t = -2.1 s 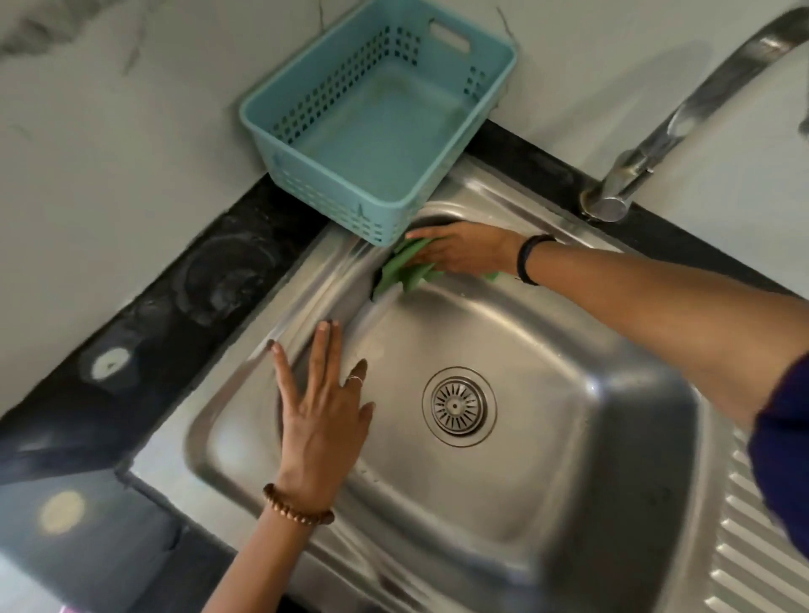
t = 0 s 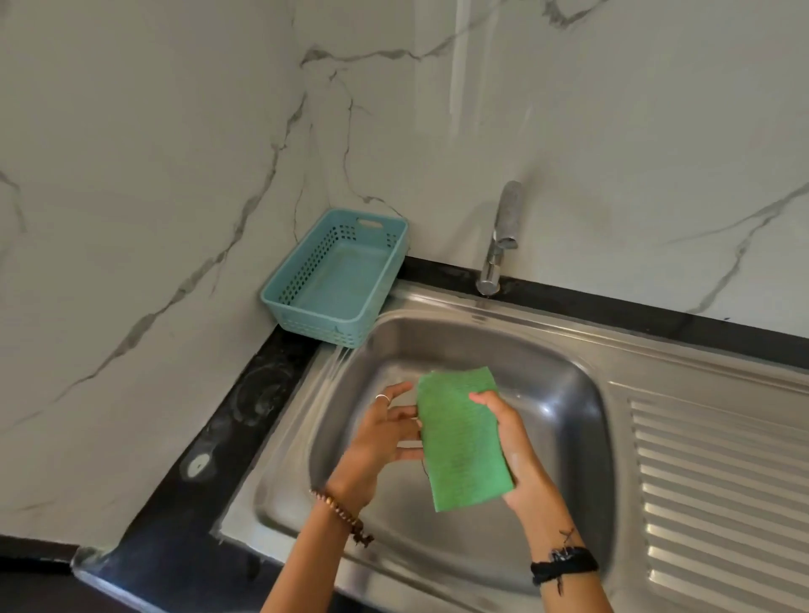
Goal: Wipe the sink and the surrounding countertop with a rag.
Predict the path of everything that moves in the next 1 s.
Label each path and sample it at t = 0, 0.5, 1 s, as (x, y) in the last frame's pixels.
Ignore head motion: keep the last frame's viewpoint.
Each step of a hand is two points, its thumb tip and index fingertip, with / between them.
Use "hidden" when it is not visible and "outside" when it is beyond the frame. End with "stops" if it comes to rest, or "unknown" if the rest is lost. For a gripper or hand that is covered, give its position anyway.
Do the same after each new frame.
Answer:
green cleaning rag: hidden (336, 251) (340, 286)
left hand: (418, 422)/(419, 386) (298, 259)/(319, 218) (335, 273)/(336, 254)

